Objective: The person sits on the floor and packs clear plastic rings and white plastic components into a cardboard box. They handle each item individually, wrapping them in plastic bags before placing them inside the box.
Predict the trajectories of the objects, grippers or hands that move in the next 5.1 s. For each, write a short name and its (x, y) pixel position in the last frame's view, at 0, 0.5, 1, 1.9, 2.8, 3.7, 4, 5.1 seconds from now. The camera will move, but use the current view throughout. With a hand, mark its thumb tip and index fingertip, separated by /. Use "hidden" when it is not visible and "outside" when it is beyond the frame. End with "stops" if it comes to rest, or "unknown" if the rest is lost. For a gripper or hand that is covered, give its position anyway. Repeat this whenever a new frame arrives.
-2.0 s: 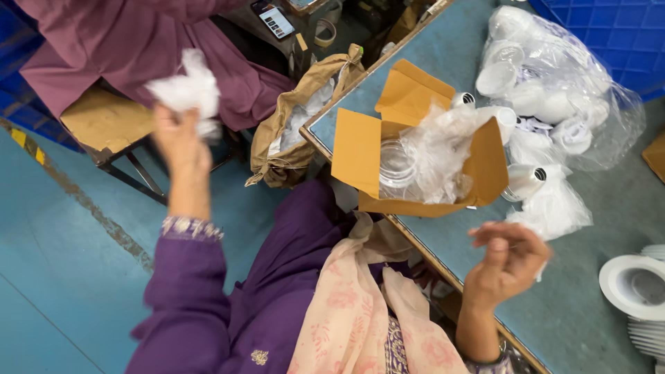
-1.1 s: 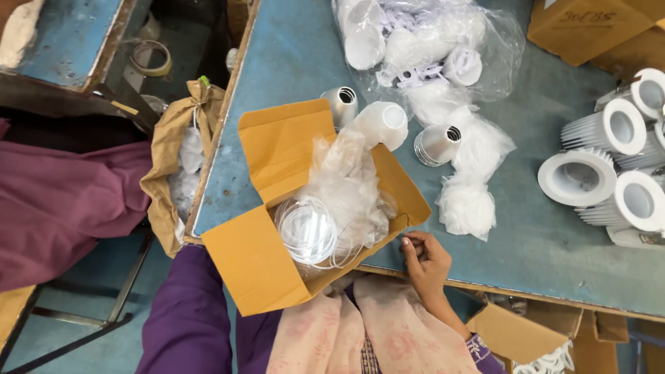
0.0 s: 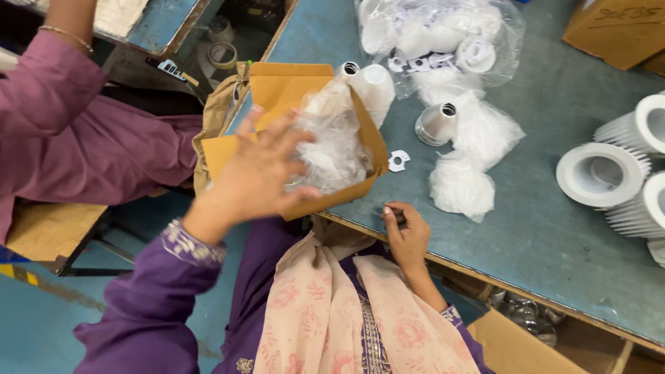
bunch of clear empty plastic bags: (330, 135) (336, 127) (325, 81) (335, 56) (311, 97) (300, 132) (310, 191) (337, 205)
left hand: (321, 194)/(301, 176) (323, 121)/(313, 105) (298, 60)/(285, 64) (258, 20)/(274, 26) (249, 96)/(257, 102) (301, 164)/(306, 151) (289, 200)/(302, 181) (308, 221)/(332, 200)
right hand: (387, 209)/(388, 206) (384, 210)/(386, 206) (385, 199)/(383, 196) (329, 144)/(324, 124) (372, 87)/(381, 91) (317, 38)/(334, 42) outside (376, 221)/(375, 189)

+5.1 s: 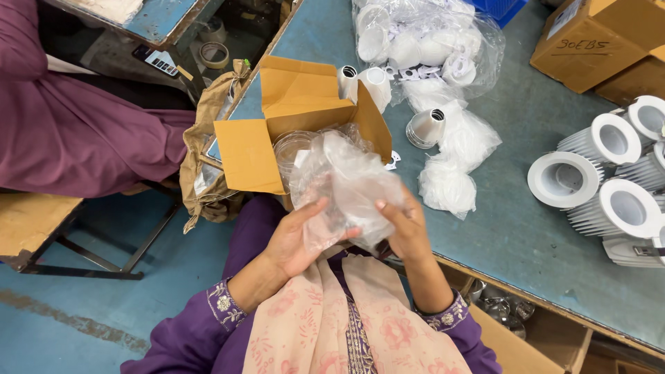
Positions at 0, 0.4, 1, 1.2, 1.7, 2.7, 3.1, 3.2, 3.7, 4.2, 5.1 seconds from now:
bunch of clear empty plastic bags: (343, 190) (318, 201) (345, 188) (343, 191) (341, 192) (337, 198) (340, 195) (337, 195) (322, 152) (310, 139) (329, 142)
left hand: (320, 201)/(339, 185) (313, 209)/(328, 187) (329, 213)/(345, 199) (325, 209)/(341, 190) (331, 205)/(346, 193) (310, 199)/(338, 191) (309, 191)/(342, 190) (302, 184)/(344, 185) (284, 147)/(331, 143) (278, 139)/(323, 132) (282, 174)/(290, 146)
right hand: (380, 205)/(378, 178) (460, 179)/(469, 159) (343, 240)/(349, 188) (348, 237)/(344, 193) (345, 235)/(351, 190) (407, 195)/(416, 170) (338, 258)/(351, 216) (345, 249)/(362, 219) (330, 211)/(334, 201) (323, 189)/(325, 171) (345, 108)/(348, 102)

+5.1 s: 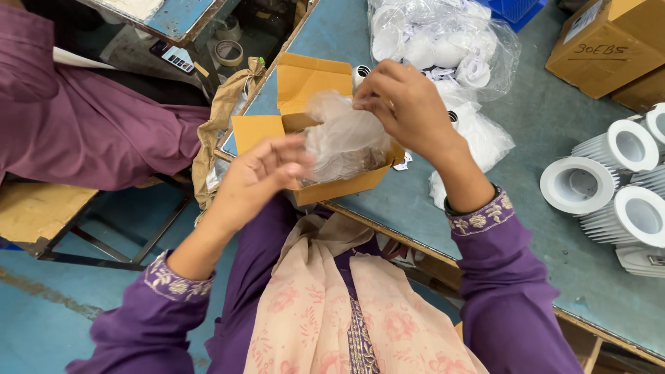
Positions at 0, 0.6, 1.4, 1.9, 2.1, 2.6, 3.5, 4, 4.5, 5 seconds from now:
bunch of clear empty plastic bags: (343, 137) (354, 93) (246, 44) (266, 60) (272, 74) (305, 95) (319, 128) (324, 134) (304, 119) (327, 123)
left hand: (295, 168)/(303, 140) (349, 90)/(348, 88) (220, 29)/(233, 33) (253, 69)/(248, 52) (269, 90)/(272, 73) (302, 117)/(302, 85) (327, 152)/(307, 122) (312, 142)/(305, 128) (305, 110)/(308, 95) (322, 94)/(334, 88)
right hand: (361, 103)/(364, 98) (361, 110)/(377, 59) (346, 150)/(355, 127) (379, 103)/(376, 108) (381, 93)/(377, 101) (380, 69)/(373, 84) (389, 76)/(379, 86) (380, 88)/(377, 95) (365, 122)/(373, 92) (331, 161)/(348, 131)

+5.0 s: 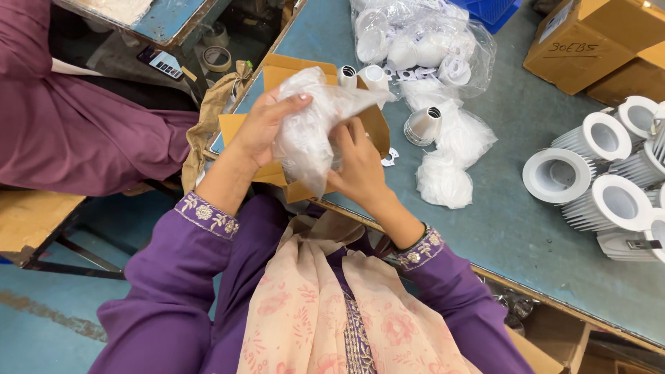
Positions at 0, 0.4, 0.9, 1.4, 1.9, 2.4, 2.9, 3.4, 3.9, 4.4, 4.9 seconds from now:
bunch of clear empty plastic bags: (312, 125) (345, 123) (305, 119) (301, 117) (314, 92) (224, 143) (304, 211) (326, 211) (346, 218) (336, 216) (318, 227)
left hand: (305, 96)/(317, 91) (322, 99)/(340, 98) (277, 97)/(285, 88) (280, 98)/(287, 89) (317, 144)/(306, 89) (230, 160)/(215, 145) (293, 199)/(310, 188) (304, 207)/(324, 193) (335, 223)/(334, 204) (334, 218)/(332, 198) (330, 230)/(330, 215)
right hand: (317, 162)/(332, 132) (325, 164)/(354, 147) (347, 129)/(349, 123) (346, 112)/(349, 112) (325, 126)/(323, 115) (281, 206)/(298, 161) (311, 195)/(304, 185) (340, 196)/(327, 203) (371, 194)/(352, 203) (346, 201)/(331, 203) (322, 216)/(310, 202)

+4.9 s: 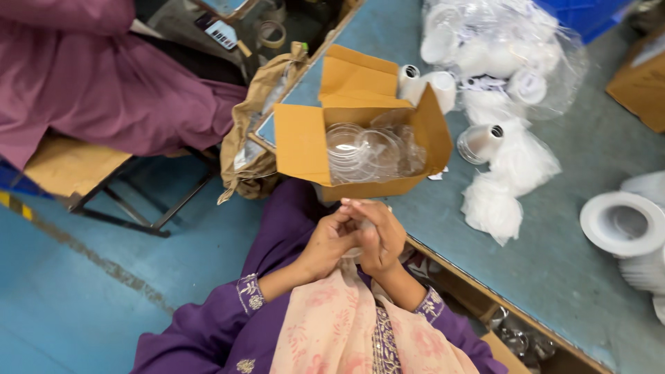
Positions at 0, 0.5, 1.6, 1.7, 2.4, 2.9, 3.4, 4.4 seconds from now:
bunch of clear empty plastic bags: (356, 231) (333, 216) hidden hidden hidden hidden hidden hidden
plastic-wrapped bundle of white parts: (492, 208) (492, 208) (492, 208) (492, 208) (492, 208) (492, 208) (508, 195) (408, 227)
left hand: (366, 234)/(369, 218) (325, 210)/(322, 205) (266, 153)/(265, 150) (267, 153)/(266, 151) (258, 147)/(256, 144) (169, 153)/(170, 148) (237, 164)/(253, 157) (397, 242)/(404, 204)
right hand: (366, 222)/(355, 205) (341, 280)/(348, 211) (428, 213)/(431, 207) (427, 214)/(430, 208) (433, 205)/(437, 200) (473, 208)/(523, 200) (493, 211)/(525, 195) (446, 242)/(420, 220)

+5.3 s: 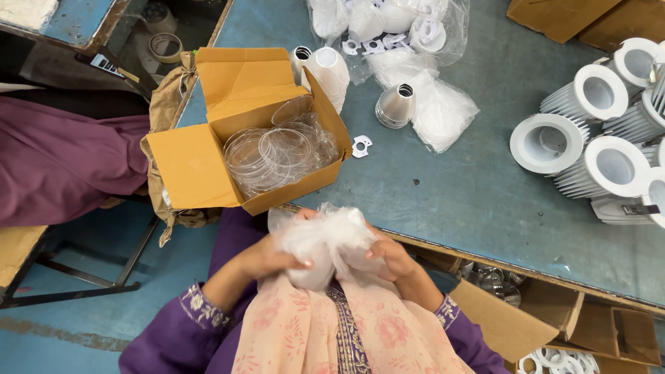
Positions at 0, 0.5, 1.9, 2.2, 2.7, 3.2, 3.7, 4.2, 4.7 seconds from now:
plastic-wrapped bundle of white parts: (324, 245) (323, 244) (330, 277) (319, 296) (289, 290) (278, 221) (304, 219) (400, 186) (409, 181)
small plastic bag of white discs: hidden hidden hidden hidden (390, 296) (427, 210) (383, 214) (459, 204) (375, 197)
left hand: (306, 262)/(320, 221) (291, 220)/(316, 223) (291, 310)/(322, 277) (270, 341)/(309, 312) (234, 349)/(283, 309) (264, 276)/(280, 223) (279, 233)/(316, 223) (391, 220)/(415, 181) (364, 227)/(351, 181)
right hand: (370, 253)/(341, 217) (374, 240)/(351, 243) (386, 302)/(356, 266) (398, 333)/(366, 324) (436, 335)/(418, 312) (462, 233)/(435, 216) (417, 228)/(375, 182) (489, 225)/(471, 173) (373, 251)/(369, 197)

